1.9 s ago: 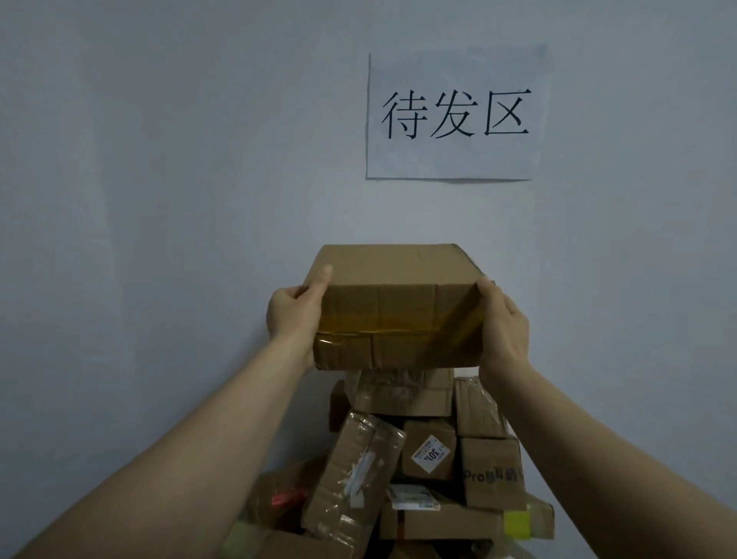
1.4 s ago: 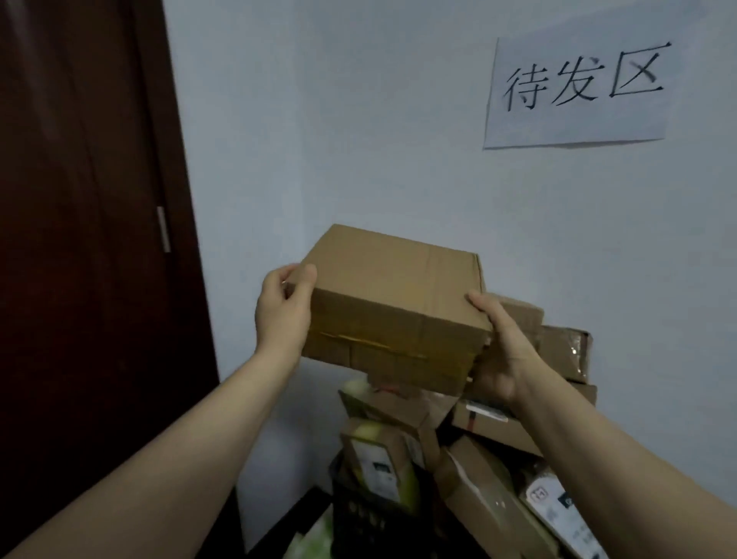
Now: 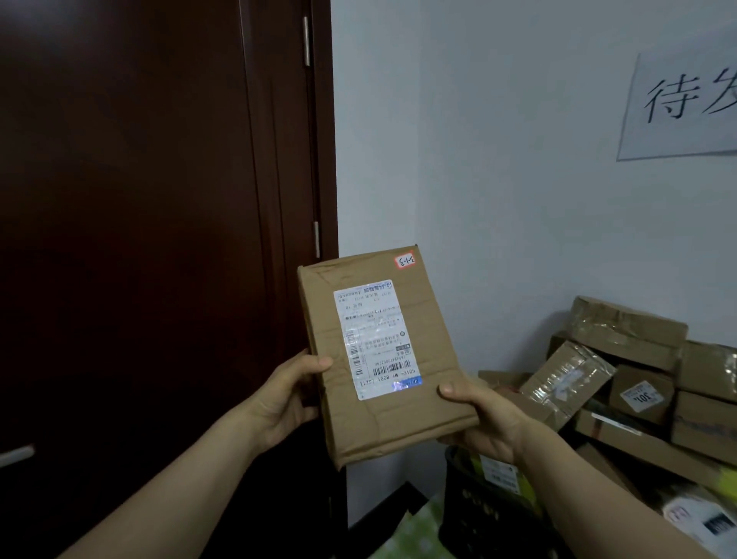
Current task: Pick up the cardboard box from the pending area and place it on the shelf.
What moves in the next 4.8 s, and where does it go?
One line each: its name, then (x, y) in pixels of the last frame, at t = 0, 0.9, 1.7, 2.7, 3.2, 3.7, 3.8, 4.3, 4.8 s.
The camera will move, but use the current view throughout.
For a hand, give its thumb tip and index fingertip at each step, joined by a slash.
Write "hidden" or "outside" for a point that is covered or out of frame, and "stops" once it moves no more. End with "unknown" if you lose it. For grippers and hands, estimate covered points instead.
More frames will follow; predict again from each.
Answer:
large cardboard box with yellow tape: (382, 352) (346, 400) (318, 313) outside hidden hidden hidden hidden hidden
left hand: (332, 370)/(346, 352) (337, 430)/(346, 314) (280, 315)/(284, 325) outside unknown
right hand: (443, 399)/(418, 379) (376, 417)/(353, 310) (359, 353)/(356, 325) outside unknown

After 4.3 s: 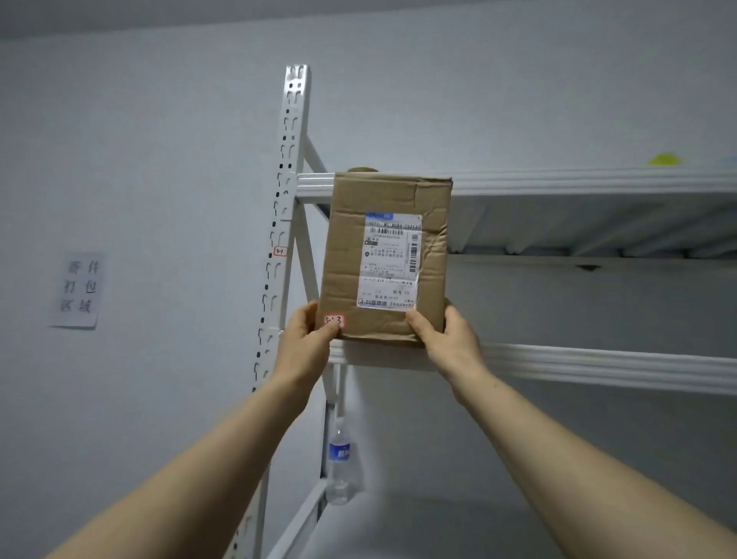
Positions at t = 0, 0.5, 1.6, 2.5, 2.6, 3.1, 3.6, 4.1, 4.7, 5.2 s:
large cardboard box with yellow tape: (386, 257) (358, 263) (331, 275) hidden hidden hidden hidden hidden hidden hidden
left hand: (340, 319)/(339, 303) (318, 309)/(315, 291) (311, 349)/(316, 313) unknown
right hand: (408, 308)/(422, 299) (384, 297)/(402, 296) (361, 313)/(379, 309) unknown

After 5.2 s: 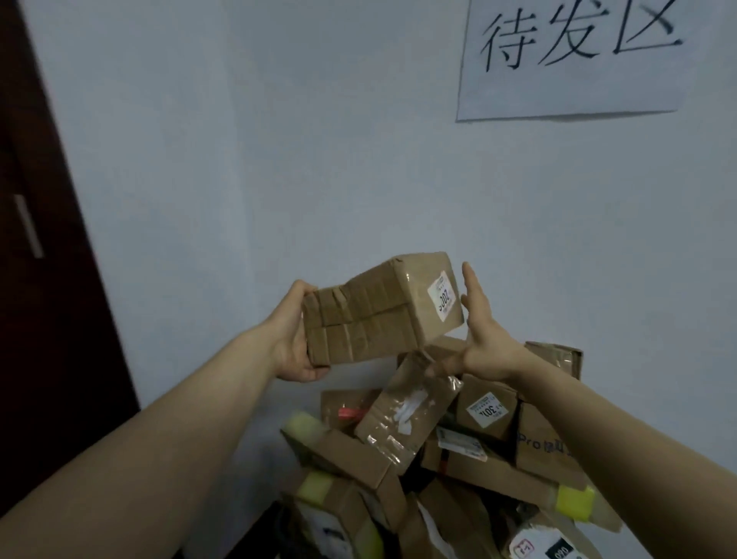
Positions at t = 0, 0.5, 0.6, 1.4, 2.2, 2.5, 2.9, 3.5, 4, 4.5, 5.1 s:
crumpled small cardboard box: (382, 309) (144, 455) (32, 500) hidden hidden hidden hidden hidden hidden hidden hidden
left hand: (324, 295)/(334, 320) outside outside unknown
right hand: (423, 374)/(463, 264) (242, 524)/(223, 326) (125, 539)/(152, 352) unknown

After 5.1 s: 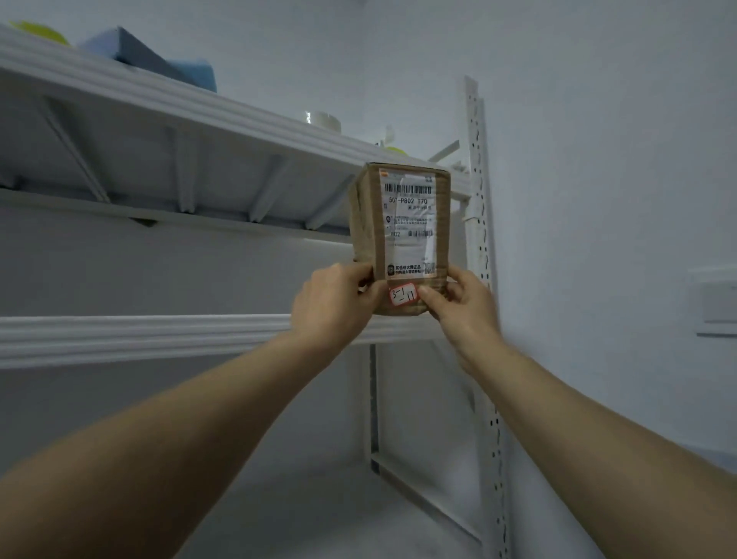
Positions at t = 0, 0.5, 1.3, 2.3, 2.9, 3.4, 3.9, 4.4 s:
crumpled small cardboard box: (402, 239) (421, 262) (409, 267) stops
left hand: (386, 277)/(382, 278) (413, 291)/(402, 296) (416, 300)/(408, 293) outside unknown
right hand: (420, 289)/(430, 263) (434, 293)/(440, 280) (430, 303)/(450, 287) unknown

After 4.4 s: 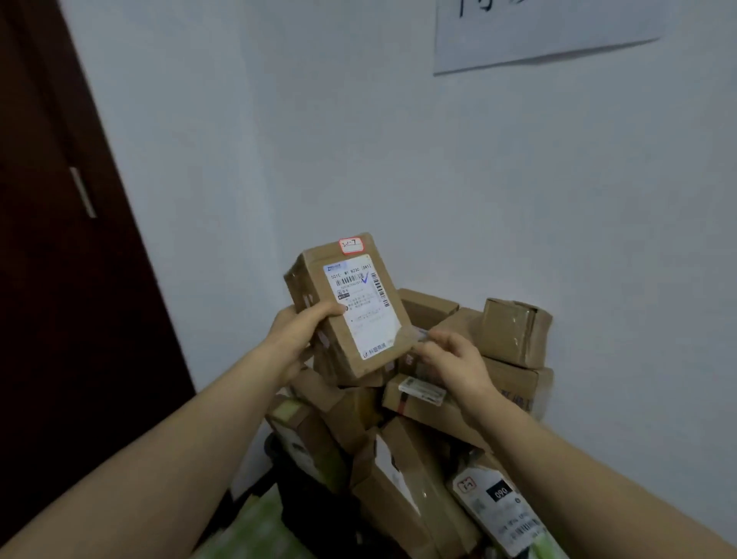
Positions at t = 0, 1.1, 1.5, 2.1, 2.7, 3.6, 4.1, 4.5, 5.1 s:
clear-taped cardboard box with check-marked label: (351, 307) outside outside hidden hidden hidden hidden hidden hidden
left hand: (343, 308)/(336, 304) outside outside unknown
right hand: (413, 345)/(423, 332) (18, 447)/(36, 390) outside unknown

